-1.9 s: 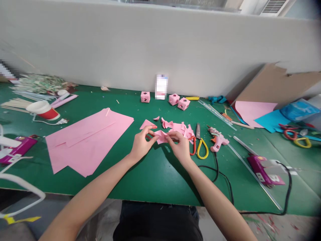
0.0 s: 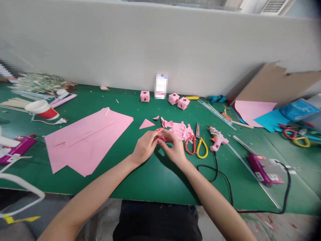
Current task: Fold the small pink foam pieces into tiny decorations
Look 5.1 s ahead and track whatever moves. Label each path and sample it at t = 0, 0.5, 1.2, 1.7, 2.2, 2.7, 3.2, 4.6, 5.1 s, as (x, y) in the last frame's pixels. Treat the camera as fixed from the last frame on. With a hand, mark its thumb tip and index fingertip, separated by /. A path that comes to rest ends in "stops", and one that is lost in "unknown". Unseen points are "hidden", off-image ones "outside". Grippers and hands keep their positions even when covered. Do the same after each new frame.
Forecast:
small folded pink foam piece: (160, 137) (162, 140) (160, 141) (160, 140) (160, 140) (161, 140) (159, 143) (159, 146) (160, 147)
left hand: (158, 139)/(162, 134) (161, 139)/(158, 127) (160, 137)/(157, 129) (161, 138)/(157, 128) (159, 137)/(157, 128) (160, 139)/(159, 129) (159, 139)/(160, 130) (159, 144)/(162, 132) (159, 143)/(162, 132)
right hand: (160, 141)/(161, 129) (163, 137)/(161, 132) (163, 137)/(161, 138) (163, 138)/(161, 138) (161, 139)/(162, 139) (162, 138)/(162, 139) (160, 140)/(160, 140) stops

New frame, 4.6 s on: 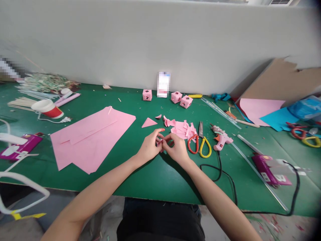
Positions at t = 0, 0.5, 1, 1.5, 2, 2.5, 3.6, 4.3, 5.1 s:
small folded pink foam piece: (162, 145) (163, 146) (160, 142) (161, 143) (162, 142) (161, 143) (162, 137) (163, 140) (162, 145)
left hand: (161, 143)/(165, 131) (162, 142)/(165, 130) (160, 138)/(161, 127) (162, 137)/(163, 128) (162, 137)/(163, 126) (162, 137)/(162, 127) (161, 131)/(161, 128) (165, 137)/(163, 129) (163, 140)/(165, 132)

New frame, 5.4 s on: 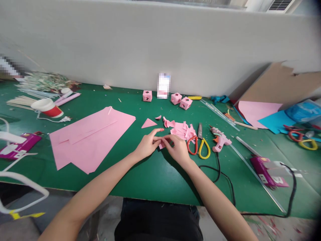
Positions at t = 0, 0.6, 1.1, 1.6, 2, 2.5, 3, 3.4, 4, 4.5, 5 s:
left hand: (161, 140)/(163, 130) (161, 139)/(160, 124) (161, 139)/(160, 124) (161, 141)/(162, 127) (161, 142)/(164, 129) (161, 141)/(163, 129) (161, 140)/(162, 127) (160, 139)/(162, 127) (154, 138)/(157, 126) (162, 139)/(163, 129) (159, 134)/(158, 126)

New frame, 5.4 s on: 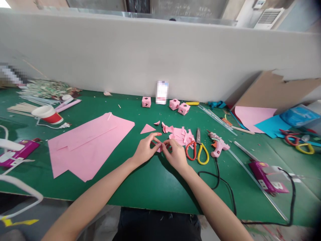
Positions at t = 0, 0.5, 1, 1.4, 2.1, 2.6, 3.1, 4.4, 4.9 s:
small folded pink foam piece: (160, 147) (158, 144) (160, 147) (160, 147) (161, 146) (165, 144) (166, 143) (161, 147) (161, 147)

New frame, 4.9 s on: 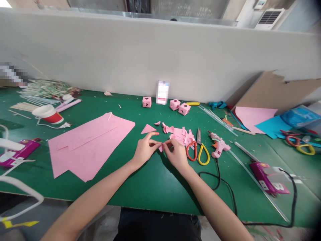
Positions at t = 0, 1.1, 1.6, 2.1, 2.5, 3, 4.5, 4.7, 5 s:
small folded pink foam piece: (161, 147) (162, 148) (160, 143) (161, 147) (161, 149) (162, 147) (160, 135) stops
left hand: (162, 143)/(159, 134) (162, 145)/(162, 137) (157, 141)/(158, 134) (159, 144)/(161, 135) (157, 145)/(159, 134) (161, 143)/(160, 133) (156, 138)/(154, 130) (151, 134)/(152, 128) (143, 132)/(145, 125)
right hand: (165, 144)/(164, 147) (164, 146)/(164, 147) (170, 143)/(170, 142) (164, 145)/(163, 146) (164, 145)/(165, 148) (166, 144)/(166, 146) unknown

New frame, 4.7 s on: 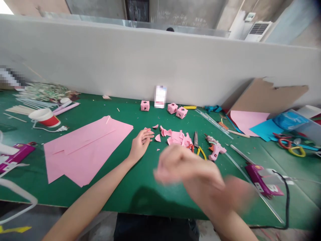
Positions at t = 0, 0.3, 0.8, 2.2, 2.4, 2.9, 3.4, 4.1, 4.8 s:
flat pink foam triangle: (146, 131) (147, 132) (147, 134) hidden (137, 134) stops
left hand: (149, 137)/(150, 131) (141, 135)/(143, 128) (144, 137)/(146, 130) (149, 136)/(151, 132) (151, 138)/(153, 134) (150, 139)/(153, 135) (161, 143)/(159, 136) (157, 138)/(158, 135) (160, 126)/(165, 123)
right hand: (180, 184)/(157, 174) (155, 144)/(152, 136) (159, 145)/(153, 137) (166, 130)/(162, 125) (170, 129)/(167, 128) (164, 131)/(163, 132) (163, 132)/(161, 128) (163, 134)/(163, 130) (172, 134)/(169, 134)

